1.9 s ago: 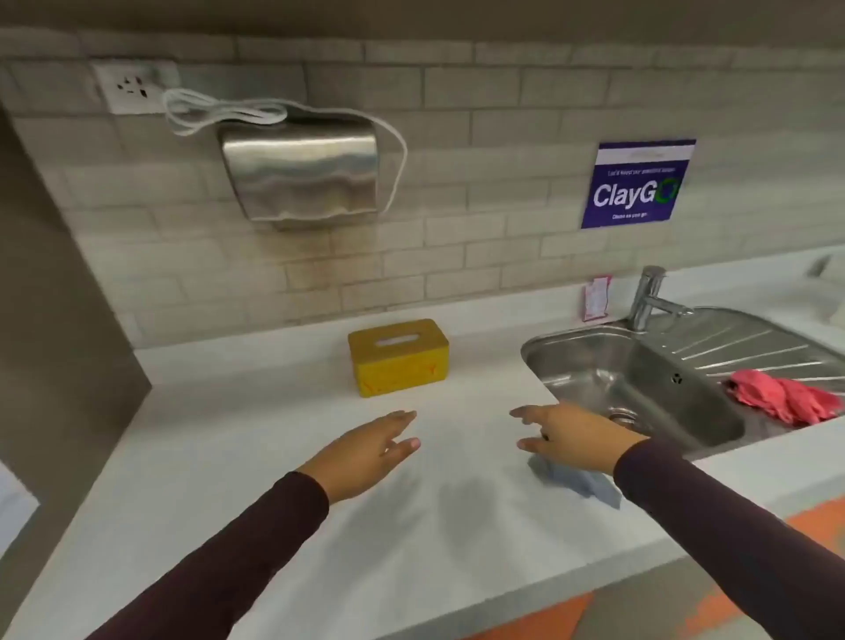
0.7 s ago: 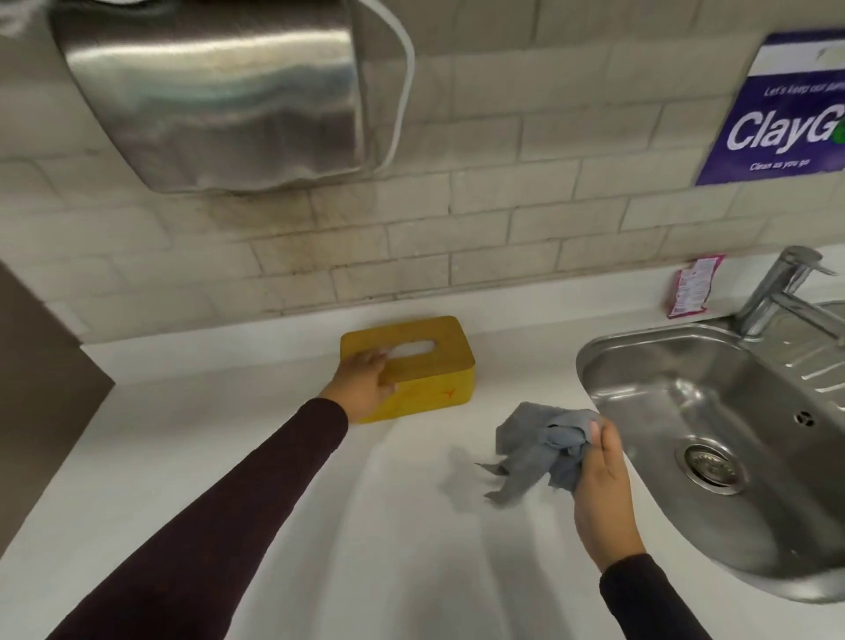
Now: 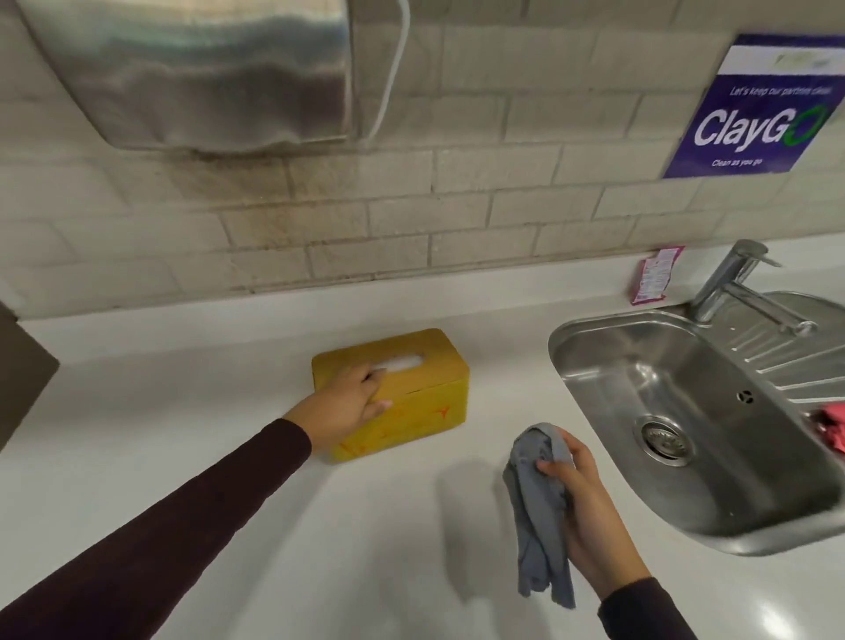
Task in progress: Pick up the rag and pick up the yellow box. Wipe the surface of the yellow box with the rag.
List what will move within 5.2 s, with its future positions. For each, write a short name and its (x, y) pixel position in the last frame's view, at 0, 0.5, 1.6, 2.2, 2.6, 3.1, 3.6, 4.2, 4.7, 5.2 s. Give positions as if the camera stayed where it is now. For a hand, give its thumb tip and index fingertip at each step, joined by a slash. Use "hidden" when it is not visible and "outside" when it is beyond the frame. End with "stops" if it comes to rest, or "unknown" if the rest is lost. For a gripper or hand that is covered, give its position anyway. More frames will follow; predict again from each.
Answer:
yellow tissue box: (393, 393) (433, 528) (428, 519) (425, 517) (425, 512) (427, 513) (431, 519) (429, 516) (428, 512) (433, 518)
gray rag: (539, 508) (600, 567) (498, 463) (482, 473) (486, 477) (490, 482) (491, 488) (455, 493) (451, 502) (436, 515)
left hand: (388, 400)/(384, 368) (411, 486)/(423, 476) (413, 464)/(435, 450) (409, 460)/(434, 452) (409, 458)/(433, 449) (408, 458)/(433, 446) (412, 461)/(437, 450) (411, 463)/(434, 454) (406, 457)/(430, 447) (411, 464)/(436, 456)
right hand: (538, 459)/(539, 435) (601, 510)/(616, 496) (501, 464)/(494, 424) (487, 465)/(477, 422) (490, 473)/(478, 432) (498, 473)/(481, 433) (498, 480)/(481, 444) (458, 481)/(440, 445) (458, 488)/(436, 457) (441, 503)/(420, 471)

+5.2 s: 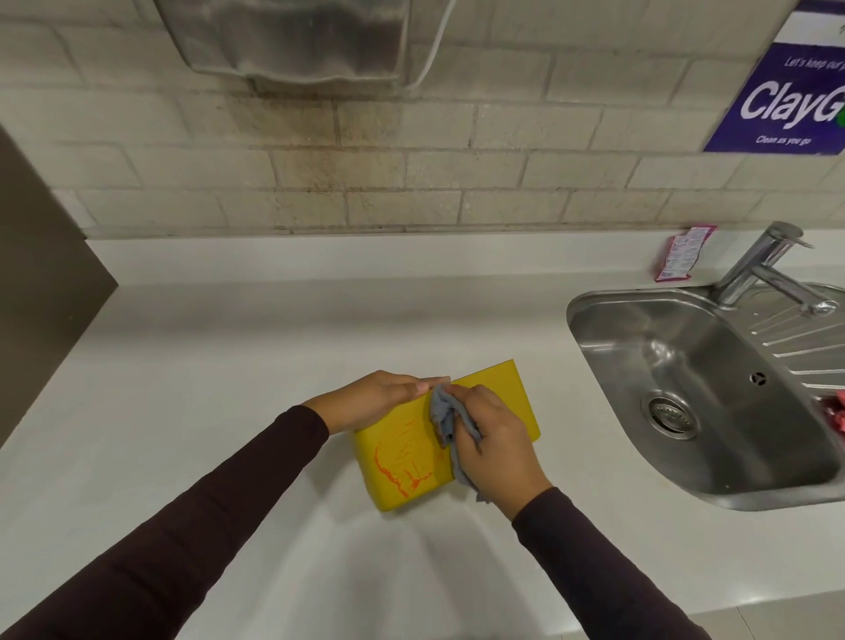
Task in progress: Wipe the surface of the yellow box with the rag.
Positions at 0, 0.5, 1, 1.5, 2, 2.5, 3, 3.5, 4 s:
gray rag: (450, 420) (440, 424) (432, 423) (417, 435) (404, 444) (404, 451) (400, 450) (391, 478) (485, 465)
right hand: (455, 415)/(438, 388) (448, 424)/(428, 395) (435, 420)/(420, 388) (417, 431)/(402, 408) (409, 442)/(391, 415) (405, 444)/(387, 421) (400, 438)/(384, 414) (393, 479)/(378, 474) (476, 456)/(473, 467)

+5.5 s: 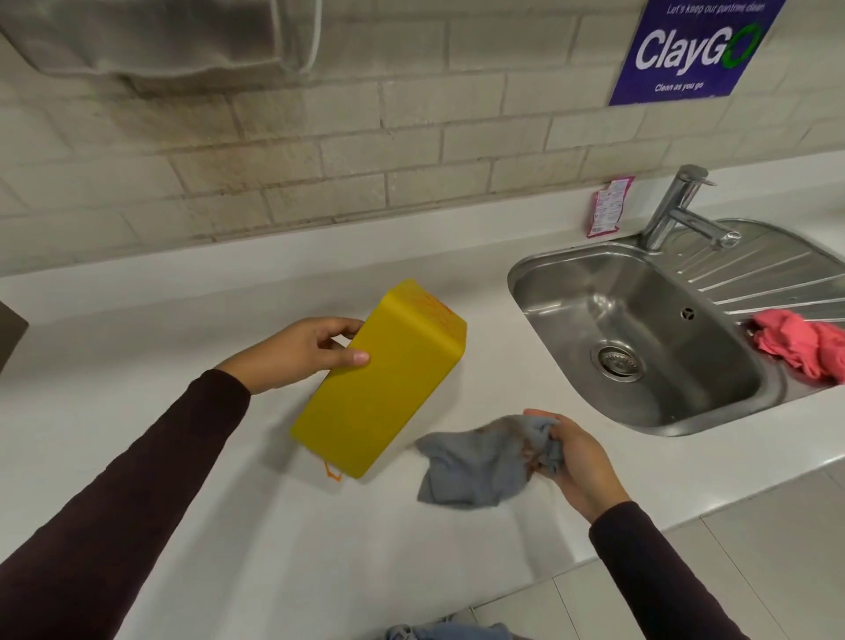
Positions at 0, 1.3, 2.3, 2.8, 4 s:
yellow tissue box: (383, 380) (357, 413) (362, 431) (363, 434) (357, 423)
gray rag: (486, 462) (452, 393) (409, 368) (387, 374) (380, 399)
left hand: (368, 356)/(384, 337) (291, 457)/(323, 397) (286, 383)/(338, 376) (286, 386)/(337, 375) (286, 379)/(334, 370)
right hand: (545, 427)/(520, 418) (449, 385)/(438, 371) (404, 370)/(408, 351) (378, 369)/(362, 347) (374, 391)/(360, 382)

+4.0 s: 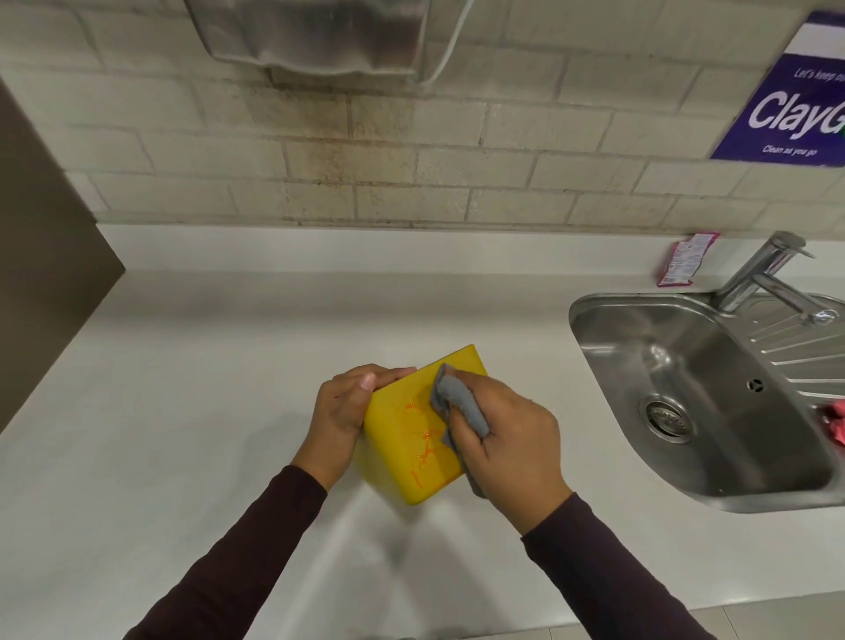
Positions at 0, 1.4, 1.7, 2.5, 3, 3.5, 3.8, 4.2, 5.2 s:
yellow tissue box: (430, 425) (422, 409) (421, 411) (425, 417) (427, 417) (424, 415) (420, 410) stops
gray rag: (458, 406) (470, 397) (473, 385) (426, 394) (414, 411) (407, 418) (460, 407) (416, 454) (494, 401)
right hand: (456, 398)/(439, 386) (478, 411)/(447, 363) (480, 387)/(460, 351) (433, 403)/(409, 376) (435, 424)/(408, 416) (433, 429)/(409, 436) (477, 414)/(451, 409) (440, 452)/(416, 475) (504, 401)/(484, 397)

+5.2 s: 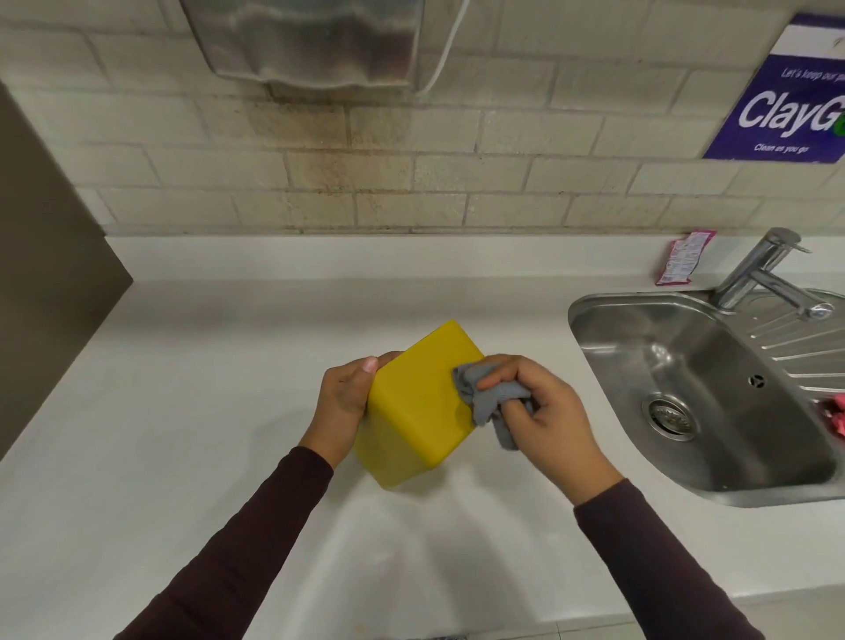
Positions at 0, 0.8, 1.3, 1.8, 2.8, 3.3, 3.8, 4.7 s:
yellow tissue box: (421, 402) (421, 407) (432, 410) (443, 409) (412, 438) (413, 439) (414, 442) (415, 447)
gray rag: (491, 397) (462, 377) (548, 466) (582, 448) (569, 407) (498, 410) (485, 401) (475, 416)
left hand: (377, 357)/(409, 360) (382, 354)/(405, 359) (417, 356)/(436, 350) (468, 344)/(486, 331) (345, 409)/(366, 408) (349, 412)/(370, 408) (353, 423)/(370, 413) (351, 434)/(371, 417)
right hand: (502, 397)/(481, 393) (474, 372)/(450, 353) (553, 440)/(545, 435) (595, 433)/(548, 393) (582, 384)/(554, 371) (512, 391)/(503, 378) (488, 414)/(487, 364) (481, 432)/(472, 373)

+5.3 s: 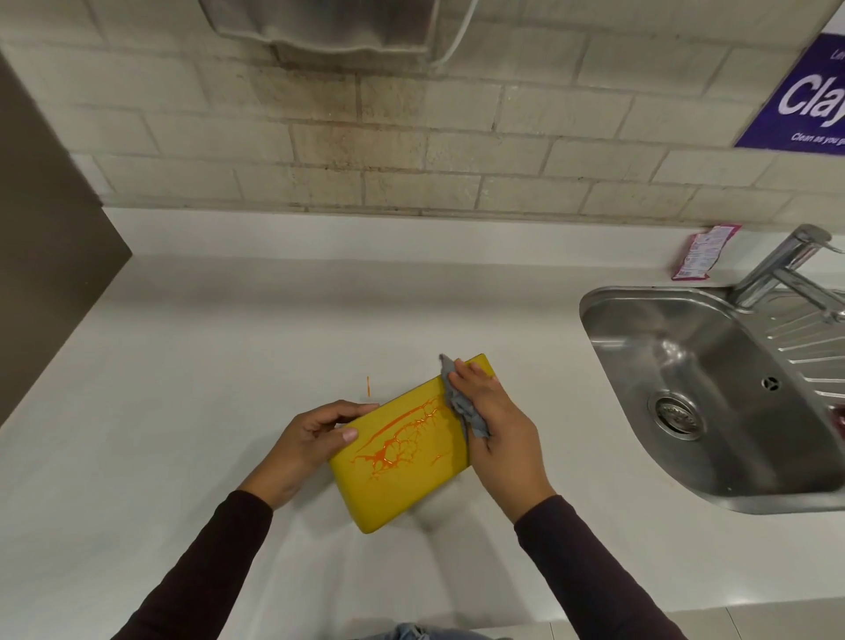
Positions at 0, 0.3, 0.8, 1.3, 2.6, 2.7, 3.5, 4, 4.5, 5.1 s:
gray rag: (462, 399) (481, 409) (478, 421) (477, 427) (421, 440) (434, 444) (425, 448) (410, 458) (398, 467) (399, 479)
left hand: (358, 430)/(377, 410) (360, 432)/(381, 412) (368, 438)/(385, 415) (370, 434)/(389, 414) (363, 424)/(384, 410) (366, 425)/(384, 410) (374, 429)/(391, 415) (368, 427)/(388, 416) (369, 416)/(387, 408) (364, 407)/(394, 407)
right hand: (463, 406)/(451, 366) (489, 407)/(470, 373) (485, 413)/(461, 382) (483, 419)/(460, 391) (430, 432)/(403, 398) (444, 431)/(416, 401) (419, 442)/(403, 407) (412, 450)/(390, 418) (399, 461)/(378, 429) (400, 474)/(377, 435)

